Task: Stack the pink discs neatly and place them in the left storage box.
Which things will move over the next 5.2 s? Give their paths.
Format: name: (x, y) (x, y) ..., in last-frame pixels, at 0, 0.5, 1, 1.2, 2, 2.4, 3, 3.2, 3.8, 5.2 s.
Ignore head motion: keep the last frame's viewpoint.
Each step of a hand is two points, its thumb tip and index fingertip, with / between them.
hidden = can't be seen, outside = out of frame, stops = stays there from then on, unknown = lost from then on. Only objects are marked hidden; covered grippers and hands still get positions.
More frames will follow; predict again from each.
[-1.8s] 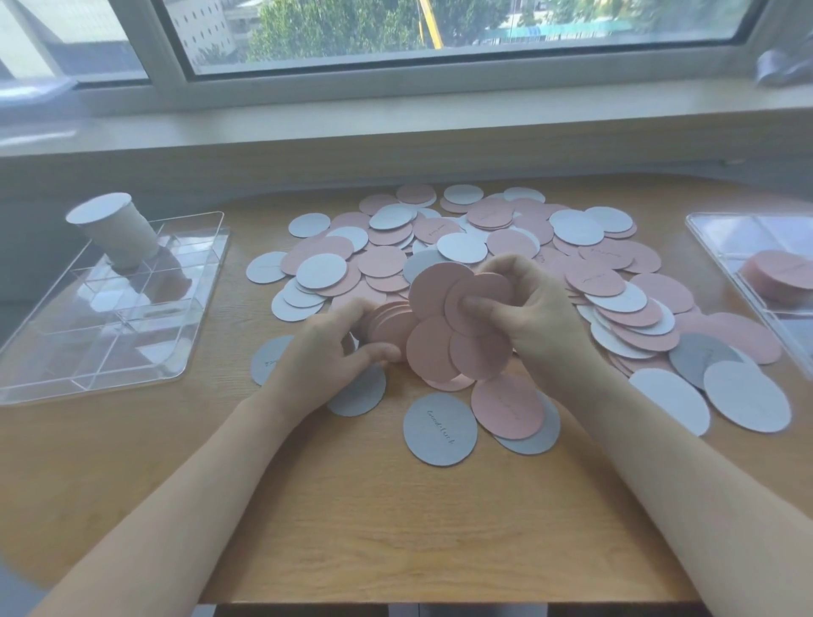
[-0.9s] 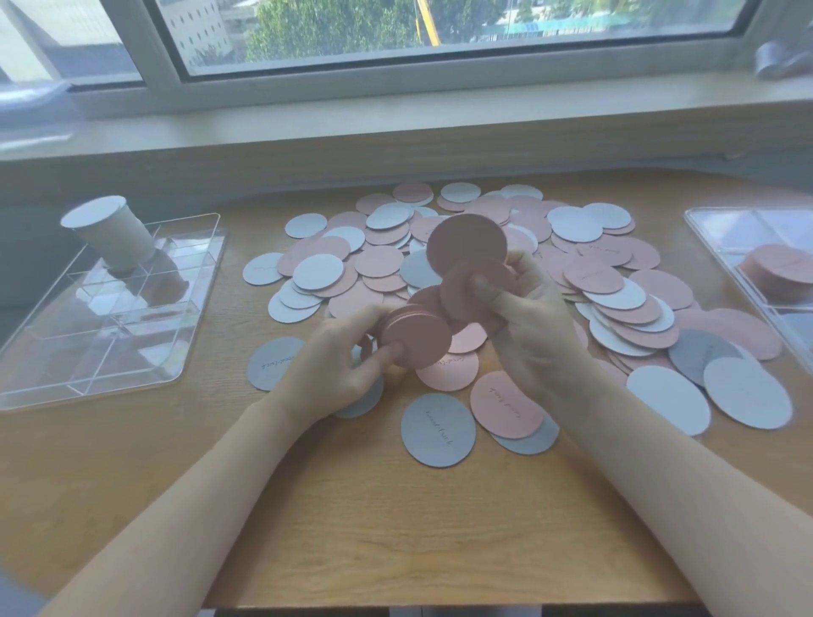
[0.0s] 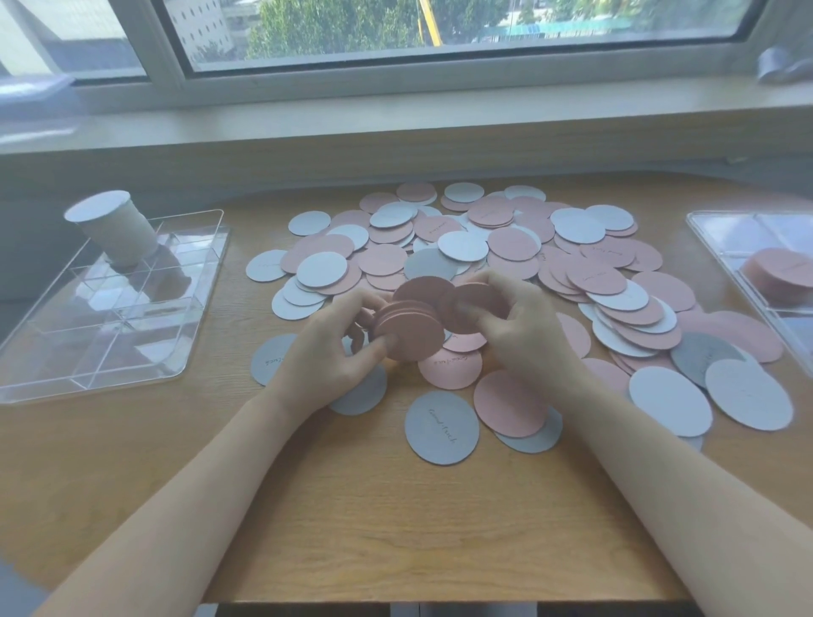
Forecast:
pink disc: hidden hidden (529, 329) (529, 329) (514, 323) (536, 296) (427, 327) hidden hidden hidden
left hand: (391, 338)/(392, 318) (393, 336)/(398, 321) (401, 335)/(409, 293) (413, 343)/(408, 282) (390, 343)/(387, 322) (393, 345)/(391, 324) (396, 349)/(401, 305) (397, 350)/(399, 324) (391, 347)/(391, 326) (397, 349)/(388, 331)
right hand: (460, 309)/(453, 301) (475, 304)/(461, 304) (419, 342)/(407, 293) (424, 337)/(408, 285) (480, 351)/(485, 301) (526, 294)/(520, 296) (445, 331)/(425, 324) (444, 335)/(428, 330) (448, 377)/(453, 328) (459, 387)/(453, 333)

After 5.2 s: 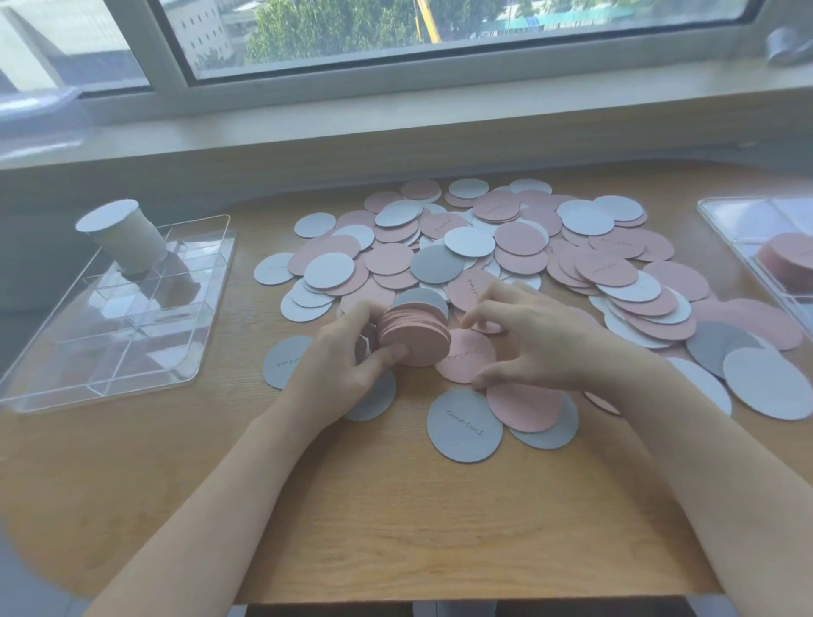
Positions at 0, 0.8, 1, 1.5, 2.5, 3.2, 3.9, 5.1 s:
stack of pink discs: (413, 335) (415, 337) (417, 338) (418, 340) (423, 344) (421, 339) (422, 337) (449, 326)
pink disc with writing: (465, 355) (443, 321) hidden hidden hidden hidden hidden hidden
pink disc with writing: (470, 289) (470, 289) (470, 289) (472, 293) (430, 317) hidden hidden hidden
left hand: (406, 345)/(396, 329) (403, 345)/(402, 311) (406, 347)/(407, 306) (406, 349)/(402, 324) (417, 353)/(412, 301) (413, 353)/(405, 325) (413, 346)/(402, 311) (385, 323)/(379, 291)
right hand: (469, 382)/(461, 329) (463, 307)/(453, 309) (451, 321)/(433, 320) (470, 328)/(479, 292) (445, 317)/(443, 315) (483, 312)/(493, 308) (435, 354)/(428, 311) (450, 338)/(447, 296)

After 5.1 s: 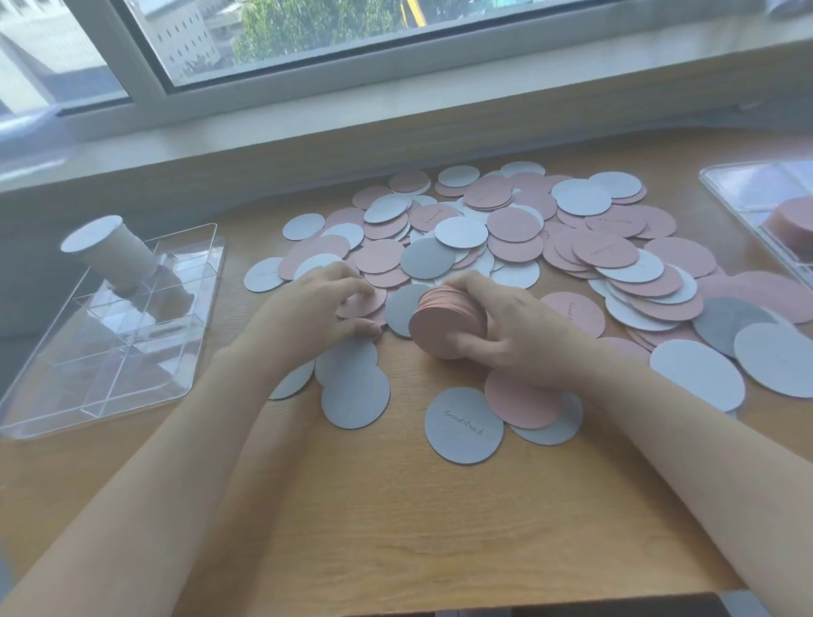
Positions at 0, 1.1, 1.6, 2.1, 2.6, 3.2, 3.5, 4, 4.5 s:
pink disc: (361, 302) (371, 292) (415, 307) hidden hidden hidden hidden hidden hidden
pink disc: hidden hidden (340, 277) (340, 277) (340, 277) (340, 277) (340, 277) (339, 265) (364, 275)
left hand: (380, 324)/(372, 291) (335, 278)/(352, 273) (391, 316)/(409, 294) (398, 320)/(402, 317) (347, 293)/(348, 279) (315, 286)/(323, 267) (295, 273)/(312, 266) (326, 275)/(325, 278) (328, 264)/(340, 249)
right hand: (447, 337)/(442, 292) (445, 344)/(424, 295) (445, 340)/(425, 272) (436, 342)/(431, 299) (436, 342)/(435, 303) (435, 346)/(436, 304) (436, 345)/(435, 303) stops

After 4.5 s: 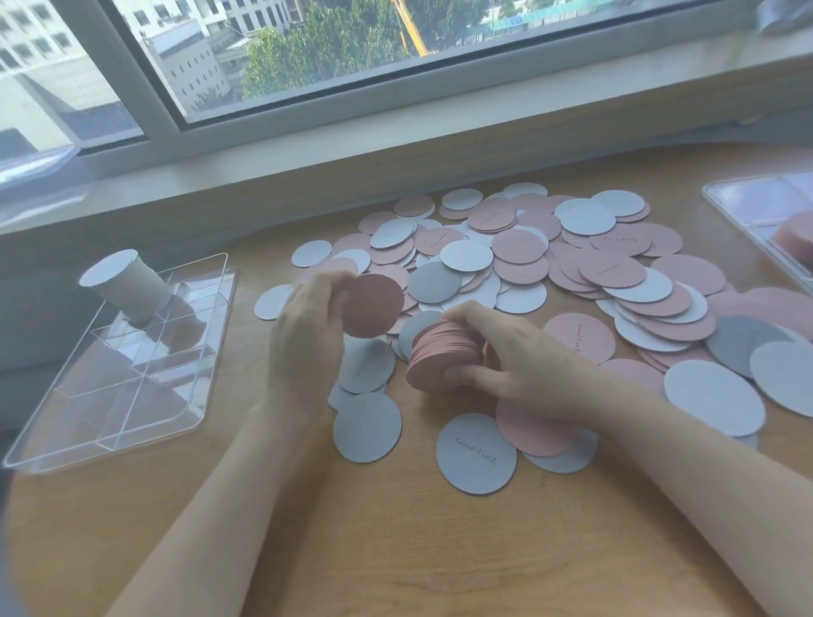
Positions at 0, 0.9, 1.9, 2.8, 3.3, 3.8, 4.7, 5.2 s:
pink disc: (387, 275) (387, 275) (387, 275) (374, 283) (368, 287) hidden hidden hidden
left hand: (335, 294)/(347, 278) (396, 328)/(425, 302) (386, 325)/(407, 305) unknown
right hand: (444, 372)/(439, 325) (446, 374)/(443, 321) (446, 375)/(438, 287) (442, 374)/(437, 316) (441, 379)/(439, 283) (440, 384)/(433, 306) (439, 386)/(436, 326) (440, 385)/(437, 326)

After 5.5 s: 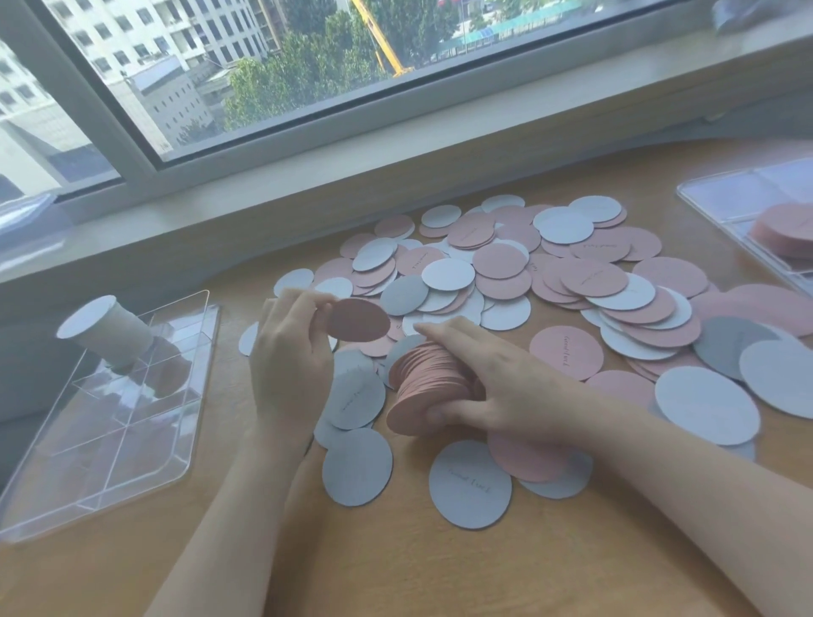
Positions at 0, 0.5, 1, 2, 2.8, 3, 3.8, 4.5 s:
stack of pink discs: (429, 388) (429, 382) (429, 385) (429, 381) (433, 368) (436, 364) (440, 367) (443, 373)
pink disc: (357, 319) (408, 352) hidden hidden hidden hidden hidden hidden
pink disc: (376, 346) (372, 341) (369, 338) (401, 348) hidden hidden hidden hidden
left hand: (317, 307)/(331, 305) (383, 347)/(400, 336) (384, 338)/(376, 319) (373, 351)/(382, 322) (452, 392)/(418, 304) (456, 383)/(414, 302) (441, 401)/(419, 324) (443, 402)/(422, 340)
right hand: (425, 414)/(413, 322) (426, 414)/(416, 321) (425, 414)/(421, 341) (429, 413)/(415, 306) (426, 411)/(417, 318) (426, 411)/(415, 315) (439, 415)/(428, 313) (544, 291)/(564, 269)

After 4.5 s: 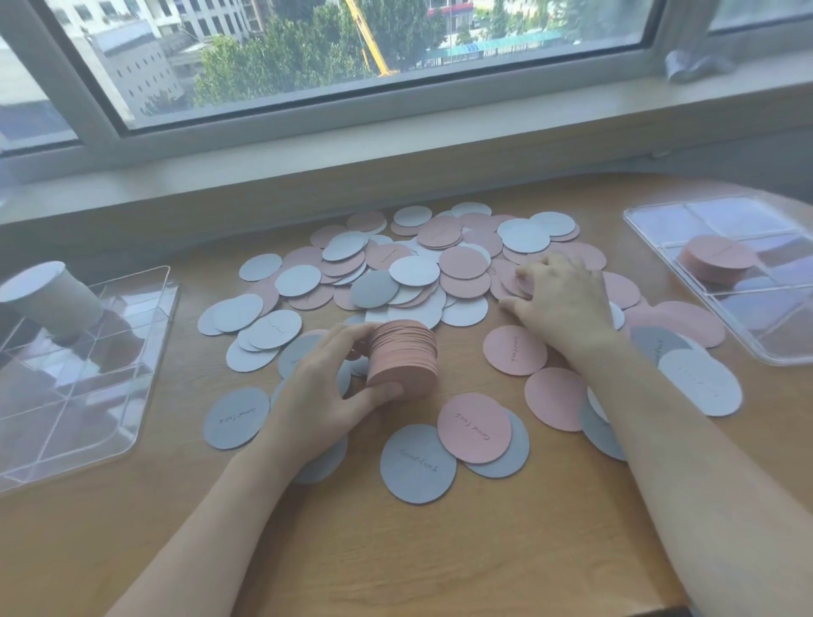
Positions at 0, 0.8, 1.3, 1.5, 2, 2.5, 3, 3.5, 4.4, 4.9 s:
pink disc with writing: (549, 275) (500, 264) (439, 315) (431, 319) hidden hidden hidden hidden hidden hidden
pink disc with writing: (474, 427) (474, 427) (474, 427) (474, 427) (474, 427) (474, 427) (475, 427) (476, 349) (488, 342) (440, 315)
pink disc with writing: (514, 350) (514, 350) (514, 350) (514, 350) (514, 350) (514, 350) (514, 350) (514, 350) (514, 350) (449, 313)
left hand: (401, 387)/(386, 328) (401, 389)/(387, 330) (401, 389)/(388, 332) (402, 387)/(388, 325) (405, 376)/(371, 300) (412, 381)/(378, 299) (408, 381)/(384, 302) (406, 382)/(384, 301) (407, 382)/(387, 301) (411, 398)/(399, 315)
right hand: (502, 293)/(521, 274) (531, 236)/(518, 245) (457, 295)/(450, 289) (454, 317)/(441, 296) (411, 336)/(397, 296) (397, 388)/(397, 294) (471, 406)/(456, 310) (474, 350)/(467, 318) (493, 352)/(478, 305) (459, 323)/(445, 300)

